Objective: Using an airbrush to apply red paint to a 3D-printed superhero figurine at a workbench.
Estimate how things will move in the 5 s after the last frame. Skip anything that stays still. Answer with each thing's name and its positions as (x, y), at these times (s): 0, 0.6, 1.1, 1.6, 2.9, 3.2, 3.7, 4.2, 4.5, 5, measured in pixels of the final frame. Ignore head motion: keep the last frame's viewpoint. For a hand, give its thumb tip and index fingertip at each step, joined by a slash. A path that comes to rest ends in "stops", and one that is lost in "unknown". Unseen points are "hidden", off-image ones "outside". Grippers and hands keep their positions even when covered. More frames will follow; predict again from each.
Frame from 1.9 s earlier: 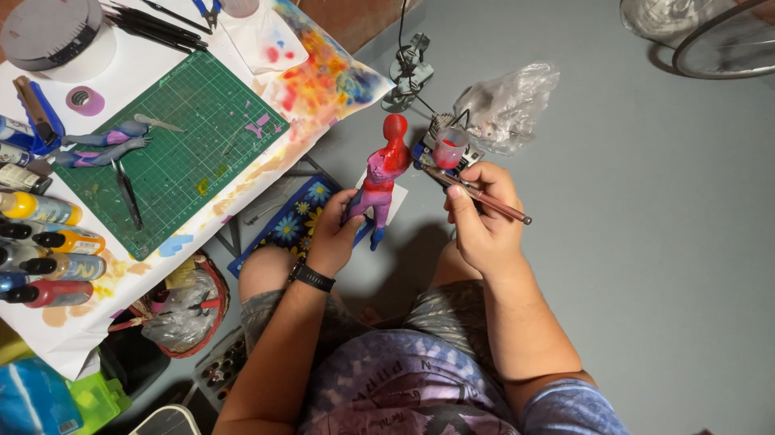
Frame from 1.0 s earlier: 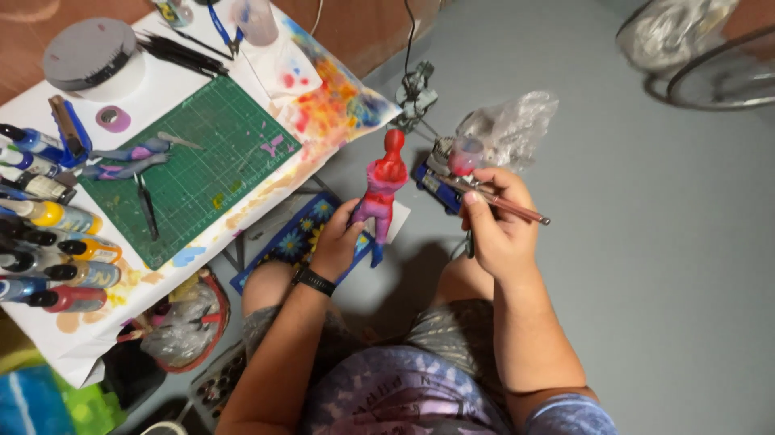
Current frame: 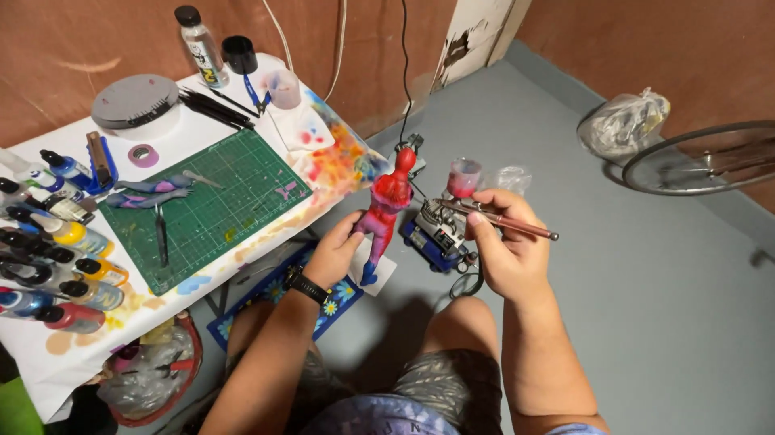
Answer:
red and purple superhero figurine: (385, 209) (387, 214) (385, 213) (382, 212) (378, 223) (379, 224) stops
airbrush with red paint cup: (489, 216) (482, 210) (481, 215) (481, 217) (456, 232) (454, 231) (456, 230) (460, 233) (459, 234) (452, 235)
left hand: (362, 232)/(362, 211) (362, 237)/(365, 215) (359, 236)/(364, 214) (360, 238)/(363, 214) (360, 251)/(357, 231) (360, 252)/(358, 232) (360, 253)/(357, 233) (359, 254)/(356, 235) stops
right hand: (475, 215)/(478, 197) (464, 207)/(469, 195) (465, 212)/(471, 201) (467, 214)/(470, 200) (440, 227)/(447, 218) (439, 225)/(446, 217) (441, 224)/(445, 214) (448, 226)/(452, 219) (444, 229)/(450, 222) (438, 228)/(443, 222)

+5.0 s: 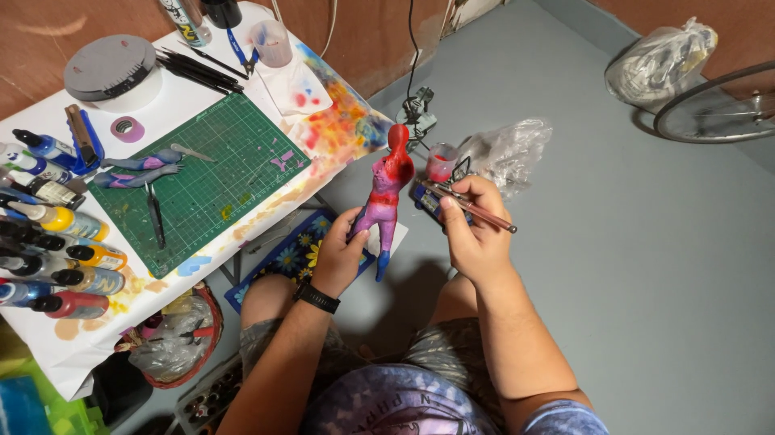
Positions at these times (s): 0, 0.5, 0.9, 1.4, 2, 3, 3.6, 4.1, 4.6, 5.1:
red and purple superhero figurine: (384, 198) (385, 200) (380, 206) (381, 206) (378, 212) (380, 215) (385, 220) (386, 219) (384, 209) (359, 186)
airbrush with red paint cup: (465, 204) (473, 197) (479, 218) (478, 218) (507, 239) (471, 248) (476, 240) (473, 237) (482, 241) (458, 267)
left hand: (366, 230)/(362, 209) (367, 232)/(363, 211) (364, 235)/(358, 214) (364, 235)/(357, 215) (365, 238)/(362, 212) (365, 238)/(365, 217) (367, 243)/(365, 221) (368, 243)/(368, 221) (370, 243)/(364, 219) (355, 230)/(345, 206)
right hand: (449, 197)/(455, 190) (456, 189)/(464, 177) (465, 214)/(469, 201) (462, 211)/(469, 205) (488, 228)/(497, 213) (453, 240)/(462, 235) (461, 229)/(466, 216) (457, 227)/(466, 220) (464, 231)/(468, 218) (444, 260)/(436, 254)

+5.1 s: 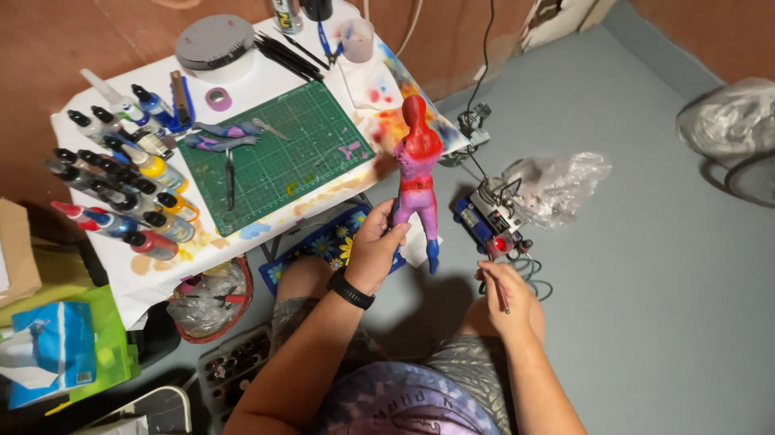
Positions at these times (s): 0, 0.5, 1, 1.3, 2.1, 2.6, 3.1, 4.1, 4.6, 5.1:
red and purple superhero figurine: (417, 184) (395, 182) (394, 174) (396, 175) (394, 166) (413, 163) (420, 150) (442, 175) stops
airbrush with red paint cup: (498, 282) (484, 281) (486, 282) (485, 280) (485, 276) (529, 272) (544, 266) (484, 283) stops
left hand: (405, 225)/(400, 200) (393, 218)/(409, 198) (398, 220)/(406, 211) (402, 225)/(402, 206) (386, 212)/(399, 198) (395, 217)/(393, 193) (408, 225)/(407, 203) (430, 246)/(429, 224) stops
right hand: (484, 272)/(477, 264) (475, 276)/(469, 269) (476, 277)/(470, 271) (476, 276)/(471, 270) (470, 265)/(466, 259) (514, 259)/(508, 252) (533, 259)/(529, 250) (468, 272)/(475, 261) (466, 278)/(476, 271) (470, 274)/(482, 268)

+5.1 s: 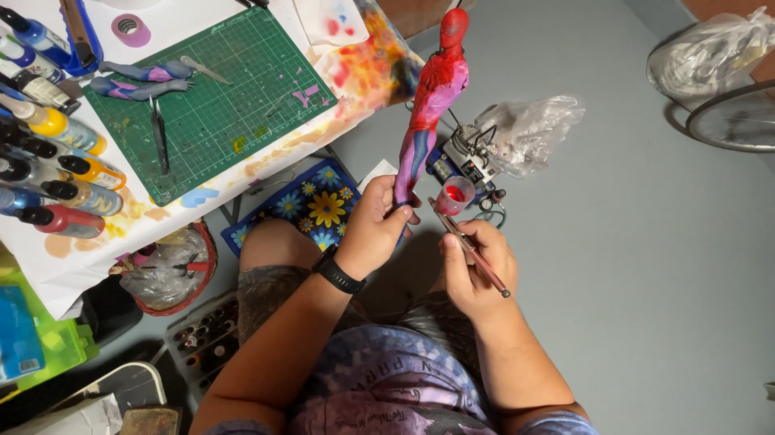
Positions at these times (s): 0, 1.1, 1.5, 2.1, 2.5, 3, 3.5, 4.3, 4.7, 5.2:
red and purple superhero figurine: (423, 124) (428, 128) (430, 130) (434, 134) (436, 135) (434, 137) (416, 133) stops
airbrush with red paint cup: (467, 245) (473, 250) (476, 250) (484, 245) (485, 244) (493, 243) (498, 244) (474, 233) stops
left hand: (407, 208)/(406, 182) (405, 210)/(401, 183) (403, 210)/(400, 183) (404, 213)/(401, 185) (405, 212)/(401, 185) (405, 211)/(402, 181) (403, 217)/(394, 155) stops
right hand: (450, 235)/(463, 228) (455, 241)/(470, 235) (460, 239)/(474, 234) (468, 235)/(483, 230) (469, 234)/(484, 230) (475, 231)/(490, 223) (480, 231)/(494, 217) (458, 219)/(468, 205) (452, 222)/(466, 214) (453, 223)/(468, 216)

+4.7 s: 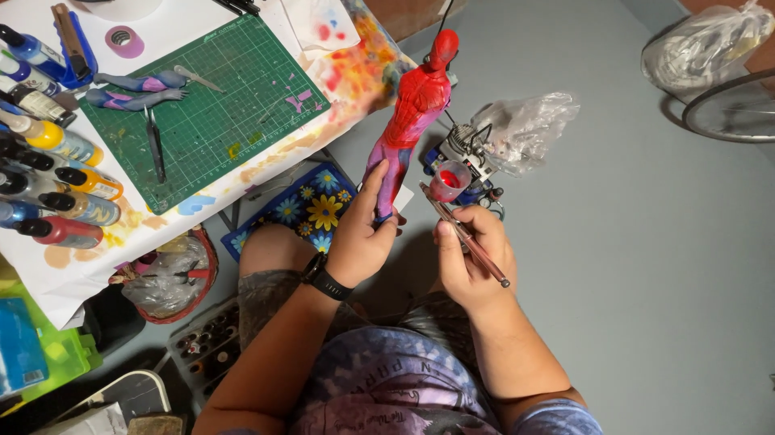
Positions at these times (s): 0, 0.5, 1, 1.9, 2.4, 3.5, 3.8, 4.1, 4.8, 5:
airbrush with red paint cup: (464, 233) (464, 234) (471, 229) (475, 226) stops
left hand: (388, 212)/(384, 153) (389, 211)/(386, 154) (390, 213)/(390, 156) (391, 217)/(388, 159) (391, 221)/(388, 161) (398, 226)/(388, 163) stops
right hand: (446, 221)/(459, 213) (447, 222)/(462, 215) (454, 216)/(469, 208) (457, 213)/(472, 206) (457, 217)/(471, 209) (463, 214)/(474, 204) stops

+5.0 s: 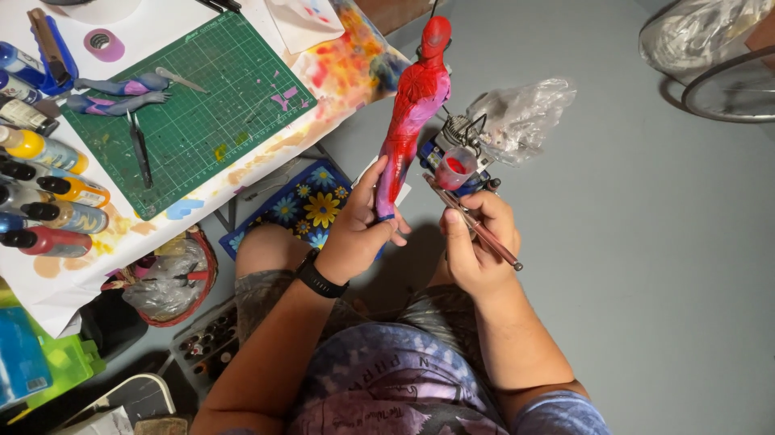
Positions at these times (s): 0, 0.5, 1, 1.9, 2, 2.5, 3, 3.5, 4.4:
airbrush with red paint cup: (470, 219) (469, 221) (473, 219) (468, 221) (470, 223) (469, 225) (475, 215) (486, 203) (473, 220)
right hand: (455, 210)/(468, 202) (453, 213)/(466, 205) (459, 213)/(470, 204) (454, 216)/(465, 207) (455, 216)/(466, 207) (452, 218)/(463, 209) (460, 209)/(472, 200) (469, 195)/(484, 187) (454, 213)/(465, 203)

